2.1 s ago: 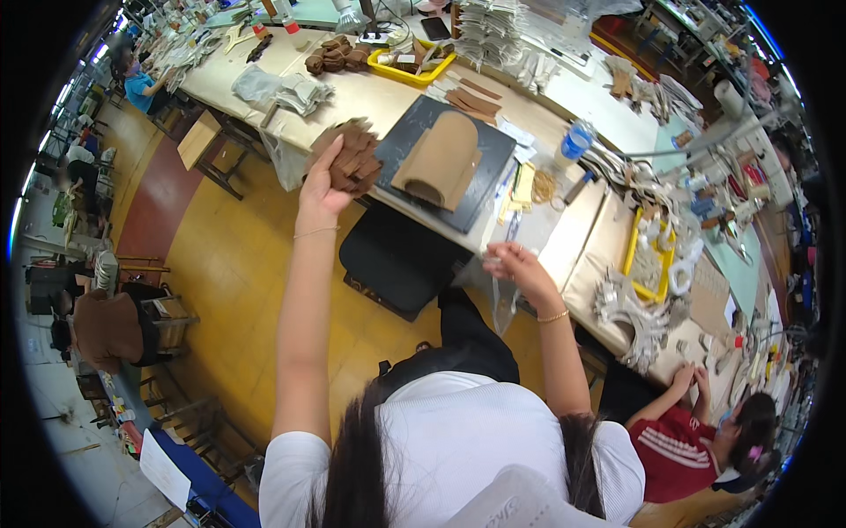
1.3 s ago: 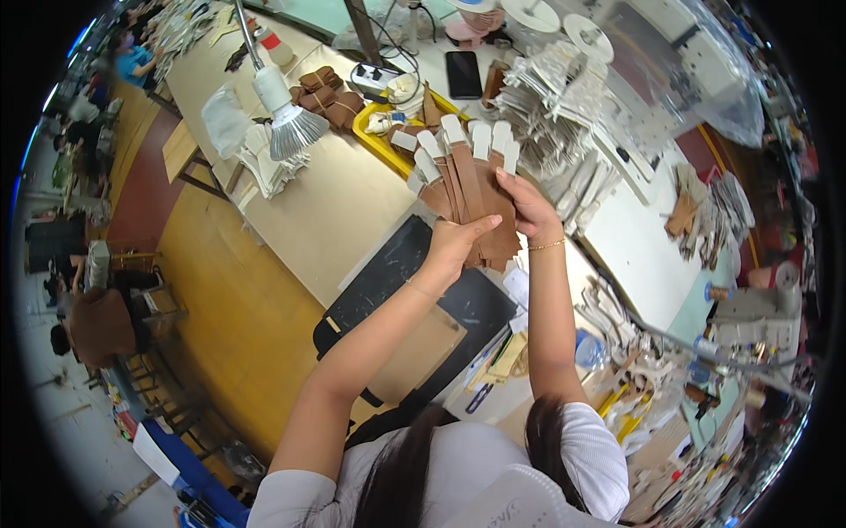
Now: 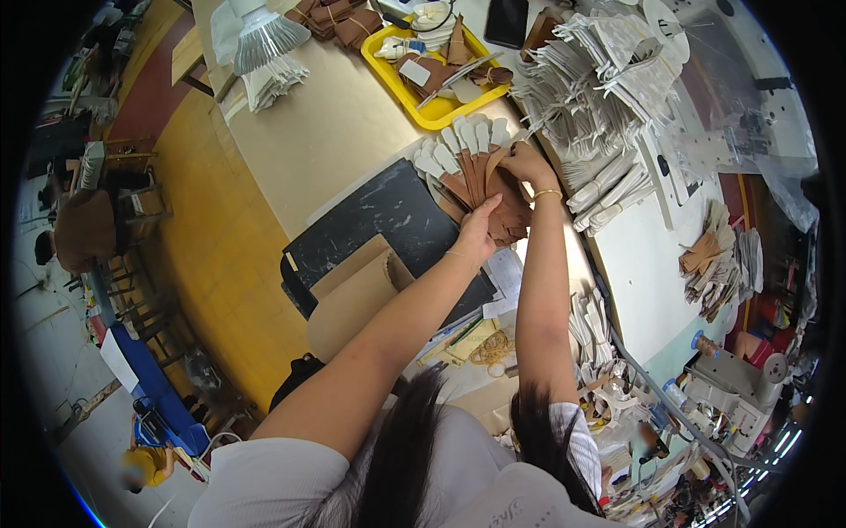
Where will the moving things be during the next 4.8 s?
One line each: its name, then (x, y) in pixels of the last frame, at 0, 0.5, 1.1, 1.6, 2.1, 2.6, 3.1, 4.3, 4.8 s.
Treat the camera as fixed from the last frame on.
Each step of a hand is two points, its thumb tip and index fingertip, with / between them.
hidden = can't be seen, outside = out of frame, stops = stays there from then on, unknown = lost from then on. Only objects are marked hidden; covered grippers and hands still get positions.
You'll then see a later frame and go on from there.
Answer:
bunch of brown leather strips with white tips: (481, 178) (477, 176) (476, 177) (476, 174) (481, 175) (485, 177) (465, 185) (484, 176) (490, 190)
left hand: (501, 193)/(503, 193) (500, 237)/(515, 249) (485, 352)/(492, 344) (413, 384)/(425, 370) (356, 323)/(367, 310) (327, 331)/(338, 323) (323, 307)/(331, 295) (424, 148)/(415, 121) (269, 301)/(262, 313)
right hand: (497, 156)/(511, 147) (482, 161)/(493, 127) (481, 158)/(492, 158) (484, 157)/(491, 160) (453, 177)/(461, 174) (424, 180)/(431, 173) (457, 160)/(450, 168) (489, 219)/(506, 206) (446, 350)/(456, 348)

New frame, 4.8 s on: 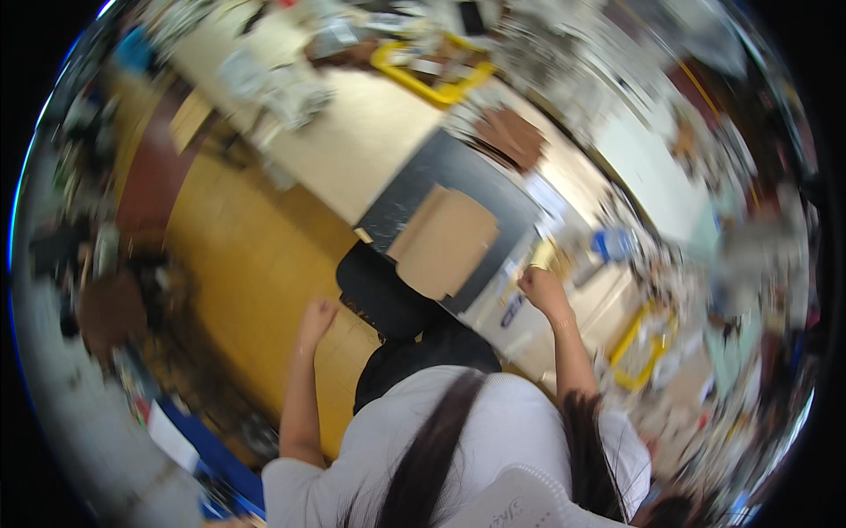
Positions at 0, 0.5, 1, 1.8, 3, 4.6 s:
arched cardboard stand: (443, 242) (443, 242) (443, 242) (443, 242) (443, 242) (560, 185)
black padded chair: (377, 290) (377, 290) (377, 290) (358, 313) hidden hidden
left hand: (338, 301)/(333, 316) (341, 359)/(334, 362) (318, 360)/(314, 360) (379, 322)/(376, 322) (372, 232)/(371, 232) (423, 217)/(426, 188)
right hand: (518, 282)/(525, 280) (434, 372)/(444, 369) (416, 393)/(421, 399) (427, 347)/(429, 354) (444, 300)/(449, 299) (572, 219)/(591, 202)

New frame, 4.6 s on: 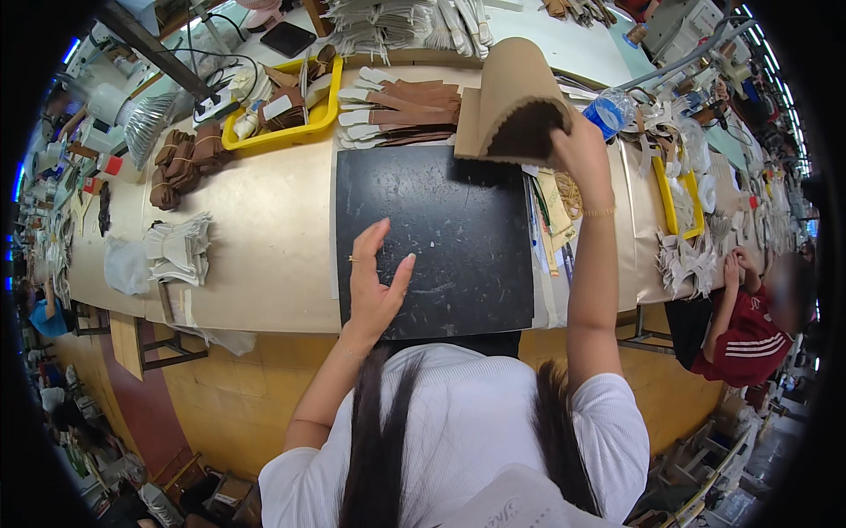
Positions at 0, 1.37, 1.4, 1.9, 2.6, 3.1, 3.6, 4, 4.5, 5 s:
arched cardboard stand: (516, 106) (499, 101) stops
stack of silvery white leather pieces: (182, 238) (193, 237) (191, 233) (183, 258) (411, 254) (440, 302) (438, 267) (437, 251) (436, 244) (434, 244)
yellow rubber band: hidden hidden hidden (175, 242) (409, 247) (491, 232) hidden hidden hidden hidden
left hand: (407, 259)/(384, 223) (170, 224)/(152, 248) (173, 223)/(151, 248) (157, 261)/(192, 230) (415, 261)/(419, 230) (415, 339)/(429, 279) (432, 286)/(432, 253) (425, 269)/(421, 222) (433, 271)/(429, 224) (433, 274)/(429, 228)
right hand: (555, 131)/(555, 100) (506, 232)/(505, 202) (504, 234)/(503, 204) (443, 252)/(433, 230) (432, 259)/(436, 251) (531, 190)/(526, 203) (581, 224)/(587, 220) (466, 272)/(480, 269) (469, 246)/(483, 244) (463, 250)/(464, 235)

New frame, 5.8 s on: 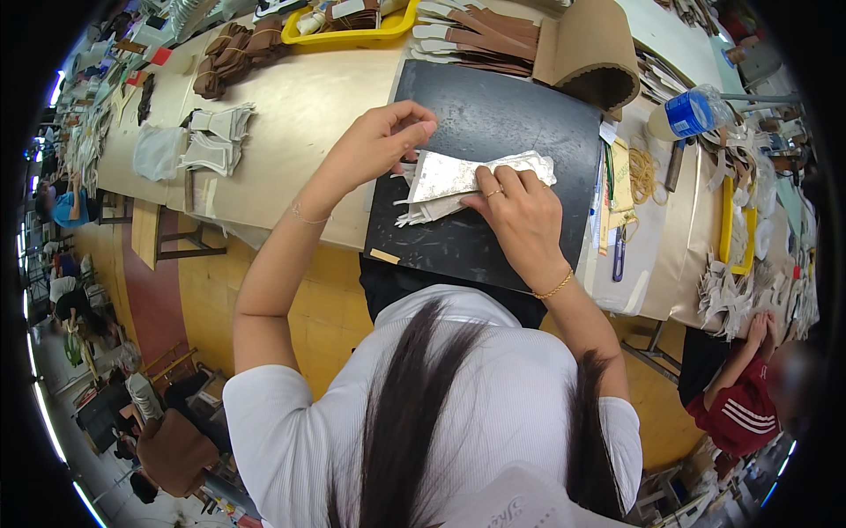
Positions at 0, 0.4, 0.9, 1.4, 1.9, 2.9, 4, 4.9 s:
stack of silvery white leather pieces: (469, 185) (468, 186) (474, 187) (469, 187) (479, 186) (482, 191) (502, 214) (507, 224)
single silvery white leather piece: (456, 174) (445, 169) (471, 158) (552, 147) (446, 117) stops
left hand: (433, 129)/(434, 133) (439, 147)/(431, 147) (434, 150)/(428, 156) (413, 183)/(414, 174) (446, 172)/(436, 138) (479, 207)/(470, 168) (494, 265)/(508, 198) (492, 274)/(504, 198)
right hand: (471, 200)/(484, 172) (475, 188)/(482, 166) (503, 177)/(505, 165) (534, 169)/(535, 171) (557, 206)/(556, 197) (509, 251)/(499, 230) (497, 249)/(544, 196) (505, 266)/(548, 249)

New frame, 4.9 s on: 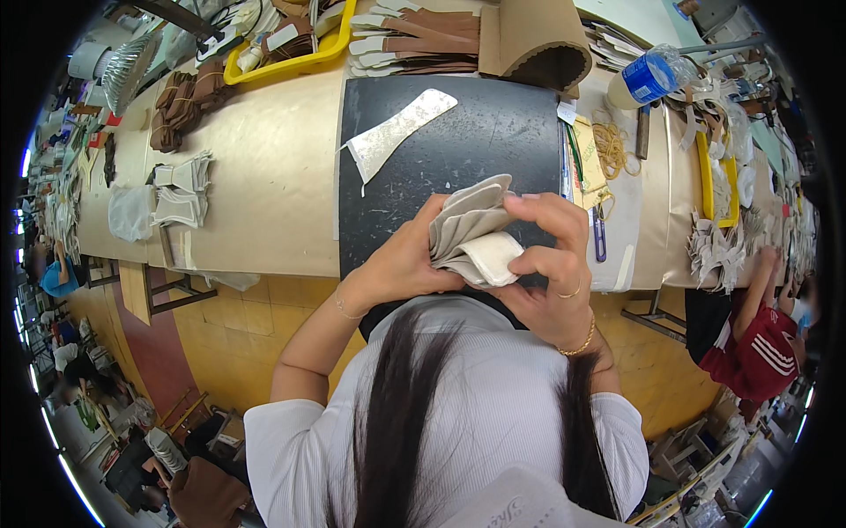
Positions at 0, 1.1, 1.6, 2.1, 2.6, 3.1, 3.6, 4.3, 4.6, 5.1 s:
stack of silvery white leather pieces: (473, 232) (485, 250) (482, 294) (551, 286) (524, 245) (526, 244) (470, 231) stops
single silvery white leather piece: (397, 132) (397, 132) (397, 132) (418, 112) (397, 155) (440, 200) (373, 167) (440, 201) (408, 168) (448, 236)
thin stack of silvery white leather pieces: hidden hidden (478, 211) (432, 199) (432, 199) (439, 204) (379, 158) (440, 201) (410, 166) (449, 229)
left hand: (469, 283)/(467, 204) (471, 295)/(476, 216) (480, 254)/(478, 200) (436, 152)/(423, 113) (404, 152)/(399, 145) (442, 218)/(424, 173) (378, 192)/(385, 137) (434, 209)/(436, 185) (416, 173)/(416, 154) (454, 234)/(445, 201)
right hand: (478, 276)/(514, 258) (479, 303)/(500, 275) (493, 305)/(491, 281) (580, 277)/(592, 226) (547, 208)/(545, 191) (550, 216)/(548, 198) (492, 192)/(488, 175) (527, 193)/(526, 184) (527, 198)/(524, 188) (528, 206)/(528, 193)

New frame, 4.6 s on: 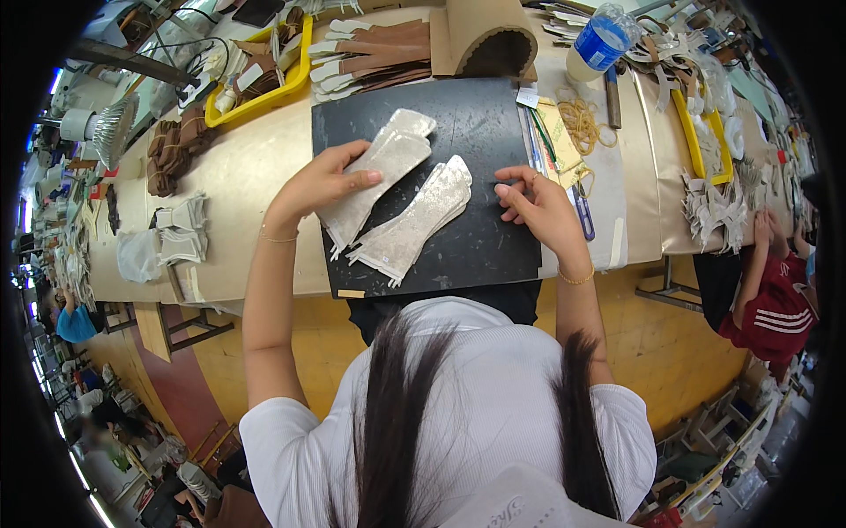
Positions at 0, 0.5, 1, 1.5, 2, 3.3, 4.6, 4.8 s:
stack of silvery white leather pieces: (416, 222) (416, 222) (416, 222) (432, 210) (422, 219) (444, 227) (426, 242) (426, 242)
single silvery white leather piece: (375, 180) (421, 237) (415, 211) (371, 172) (371, 172) hidden hidden hidden
thin stack of silvery white leather pieces: (378, 177) (422, 231) (415, 207) (373, 169) (373, 169) hidden hidden hidden
thin silver pen: hidden hidden hidden hidden hidden (555, 173) (499, 126) (512, 148)
left hand: (385, 183)/(386, 165) (429, 235)/(419, 205) (407, 213)/(404, 185) (418, 221)/(402, 190) (417, 235)/(401, 208) (425, 254)/(428, 213) (219, 95)/(216, 89) (219, 93)/(217, 80)
right hand: (499, 188)/(497, 179) (502, 196)/(501, 183) (520, 200)/(519, 188) (515, 202)/(515, 189) (510, 203)/(510, 187) (560, 163)/(563, 161) (475, 115)/(477, 111) (477, 117)/(474, 123)

